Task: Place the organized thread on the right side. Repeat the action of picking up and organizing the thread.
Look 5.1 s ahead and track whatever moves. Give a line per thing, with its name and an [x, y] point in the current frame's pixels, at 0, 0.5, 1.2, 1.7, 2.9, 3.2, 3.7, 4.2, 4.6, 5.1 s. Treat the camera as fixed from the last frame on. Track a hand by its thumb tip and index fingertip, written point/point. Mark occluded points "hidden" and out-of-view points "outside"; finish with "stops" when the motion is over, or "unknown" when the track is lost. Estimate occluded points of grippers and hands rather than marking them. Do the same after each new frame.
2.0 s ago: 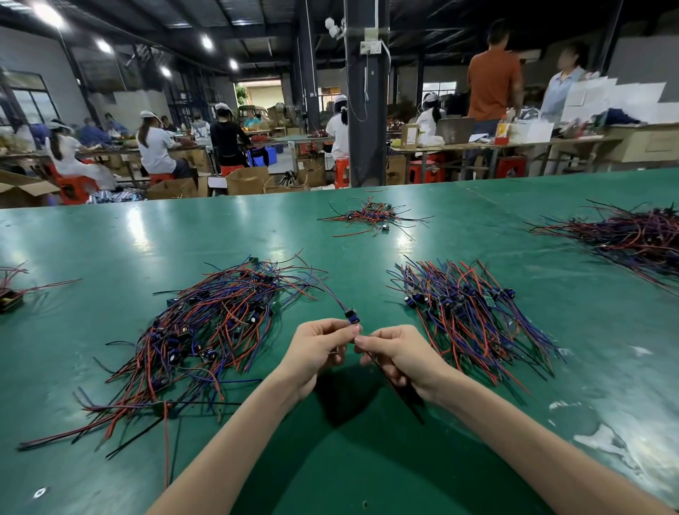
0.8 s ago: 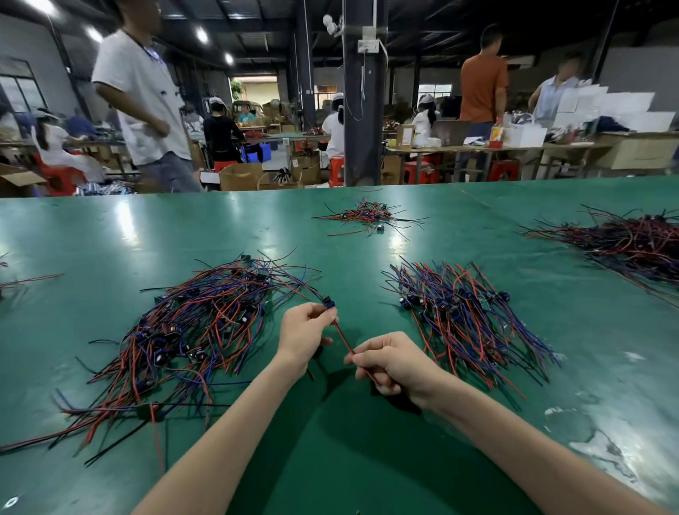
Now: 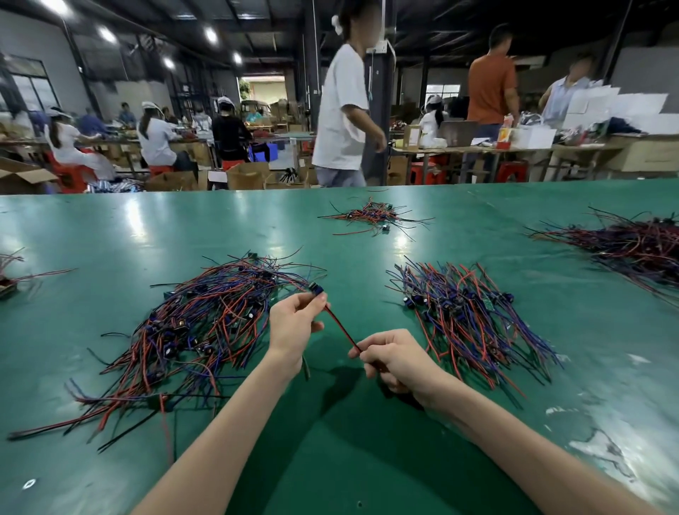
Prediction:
red, black and blue wire harness with small module: [316, 291] [310, 290] [305, 289] [301, 287] [358, 311] [372, 300] [468, 307] hidden hidden hidden
short loose red wire: [306, 366] [306, 366] [306, 366] [306, 366] [306, 366] [306, 366] [306, 366] [319, 339] [349, 333] [344, 301]
left hand: [324, 296]/[325, 300] [318, 293]/[319, 297] [314, 292]/[315, 297] [308, 291]/[309, 294] [363, 322]/[366, 323] [363, 317]/[367, 318] [284, 313]/[275, 311] [318, 339]/[312, 352] [333, 329]/[337, 325] [253, 306]/[247, 285]
right hand: [365, 358]/[350, 359] [373, 360]/[351, 356] [376, 356]/[352, 351] [367, 352]/[346, 349] [357, 335]/[364, 344] [370, 327]/[373, 332] [468, 309]/[469, 329] [426, 306]/[421, 304] [369, 338]/[364, 332] [327, 323]/[339, 318]

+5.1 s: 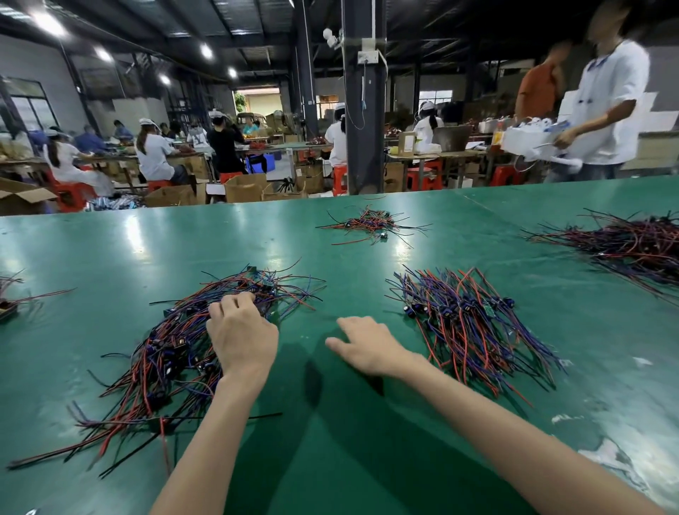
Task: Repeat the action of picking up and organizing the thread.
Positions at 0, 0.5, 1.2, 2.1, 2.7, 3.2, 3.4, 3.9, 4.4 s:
short loose red wire: [344, 317] [339, 290] stops
red, black and blue wire harness with small module: hidden hidden hidden [264, 313] [324, 314] [349, 322] [355, 324] [358, 332] [356, 335]
left hand: [253, 321]/[247, 300] [255, 331]/[246, 327] [275, 325]/[275, 343] [279, 319]/[271, 308] [331, 316]/[326, 305] [354, 340]/[351, 331] [359, 342]/[355, 336] [361, 326]/[364, 340] [354, 335]/[356, 340]
right hand: [327, 335]/[340, 330] [343, 338]/[341, 331] [353, 338]/[344, 339] [352, 340]/[341, 344] [342, 312]/[334, 330] [353, 315]/[341, 317] [354, 310]/[341, 320] [351, 324]/[347, 321] [356, 324]/[355, 315]

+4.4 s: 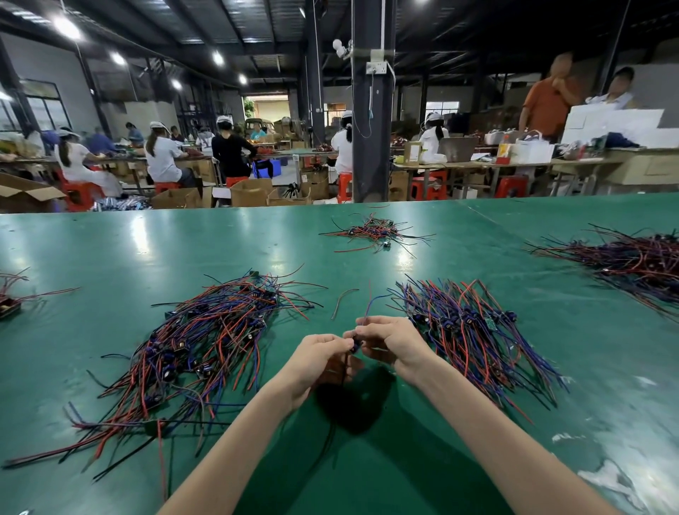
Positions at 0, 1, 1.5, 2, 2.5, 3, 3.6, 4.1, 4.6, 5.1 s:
red, black and blue wire harness with small module: [355, 344] [352, 365] [346, 367] [353, 371] [358, 376] [355, 391] [349, 385] [347, 383] [348, 386] [348, 390]
left hand: [354, 344]/[355, 350] [362, 350]/[362, 353] [360, 338]/[366, 352] [361, 347]/[364, 354] [366, 354]/[358, 365] [369, 376]/[359, 380] [364, 368]/[355, 377] stops
right hand: [355, 333]/[354, 324] [341, 333]/[344, 334] [343, 332]/[347, 333] [342, 330]/[349, 333] [341, 336]/[353, 336] [370, 313]/[377, 319] [379, 308]/[390, 314] [383, 301]/[390, 310] [375, 306]/[384, 311] [375, 306]/[385, 312]

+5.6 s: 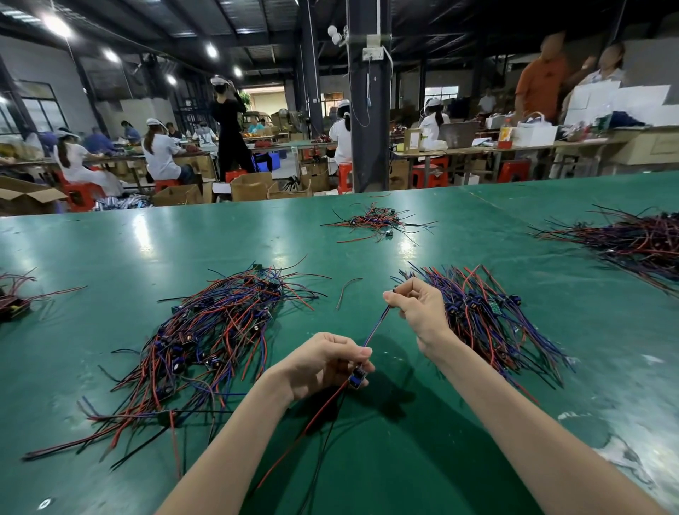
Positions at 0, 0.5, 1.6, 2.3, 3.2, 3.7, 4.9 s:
red, black and blue wire harness with small module: [356, 378] [352, 361] [359, 374] [358, 376] [332, 325] [343, 317] [319, 309]
left hand: [371, 356]/[361, 365] [361, 338]/[348, 345] [373, 353]/[357, 360] [370, 353]/[354, 363] [327, 300]/[333, 310] [347, 323]/[356, 330] [325, 319]/[333, 328]
right hand: [383, 296]/[395, 299] [346, 313]/[348, 328] [383, 290]/[391, 300] [388, 282]/[393, 288] [324, 345]/[325, 348] [338, 335]/[333, 344] [326, 354]/[327, 371]

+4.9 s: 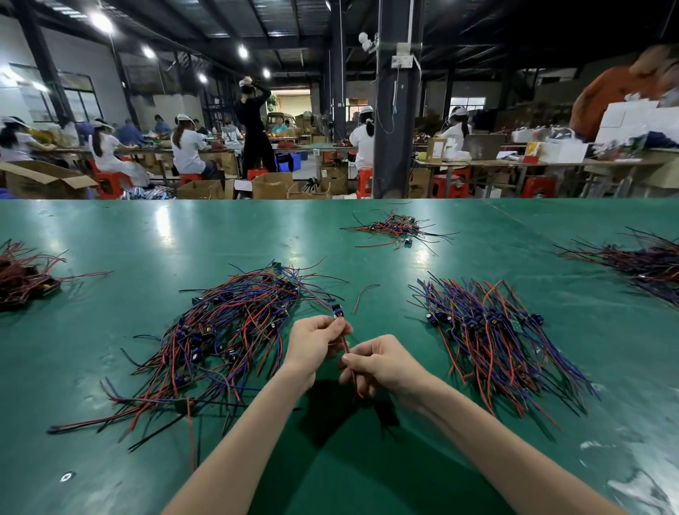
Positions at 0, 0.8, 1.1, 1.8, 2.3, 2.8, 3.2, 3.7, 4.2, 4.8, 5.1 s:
red, black and blue wire harness with small module: [337, 311] [316, 302] [313, 301] [351, 305] [344, 303] [310, 296] [306, 295] [305, 300] [309, 301] [329, 300] [357, 308]
left hand: [342, 322]/[350, 331] [318, 310]/[328, 316] [317, 308]/[326, 313] [358, 315]/[363, 324] [351, 314]/[356, 319] [315, 299]/[321, 302] [312, 298]/[318, 301] [309, 302]/[316, 305] [313, 304]/[320, 308] [333, 306]/[340, 310] [362, 319]/[369, 327]
right hand: [342, 357]/[342, 374] [335, 368]/[327, 371] [336, 370]/[325, 364] [348, 339]/[345, 350] [343, 350]/[349, 352] [330, 367]/[332, 362] [330, 364]/[325, 363] [333, 361]/[323, 354] [338, 360]/[326, 358] [344, 349]/[345, 364] [360, 317]/[365, 338]

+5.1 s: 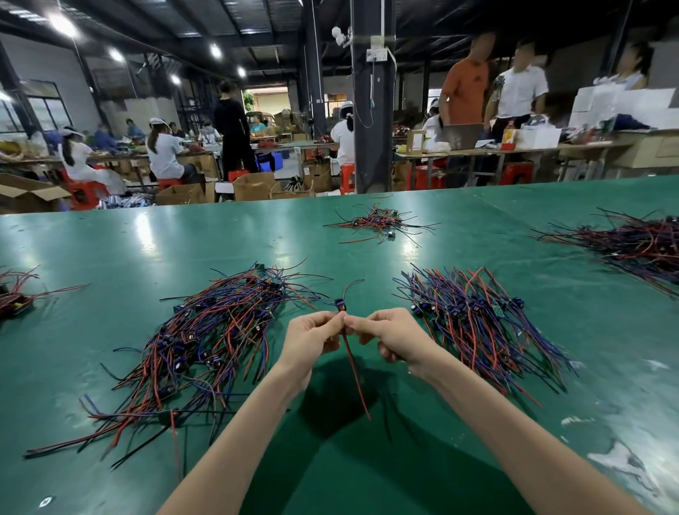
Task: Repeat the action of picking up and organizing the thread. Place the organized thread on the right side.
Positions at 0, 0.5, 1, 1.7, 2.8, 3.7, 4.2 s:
red, black and blue wire harness with small module: [341, 305] [382, 287] [465, 294] hidden hidden hidden hidden
red, black and blue wire harness with small module: hidden hidden hidden hidden [289, 296] [267, 330] [253, 290]
left hand: [347, 315]/[353, 323] [376, 341]/[382, 351] [334, 333]/[335, 342] [258, 330]/[251, 320] [296, 297]/[296, 292] [269, 335]/[273, 333] [249, 274]/[248, 276]
right hand: [344, 314]/[350, 334] [372, 293]/[372, 293] [466, 296]/[472, 307] [402, 302]/[403, 294] [352, 341]/[346, 342] stops

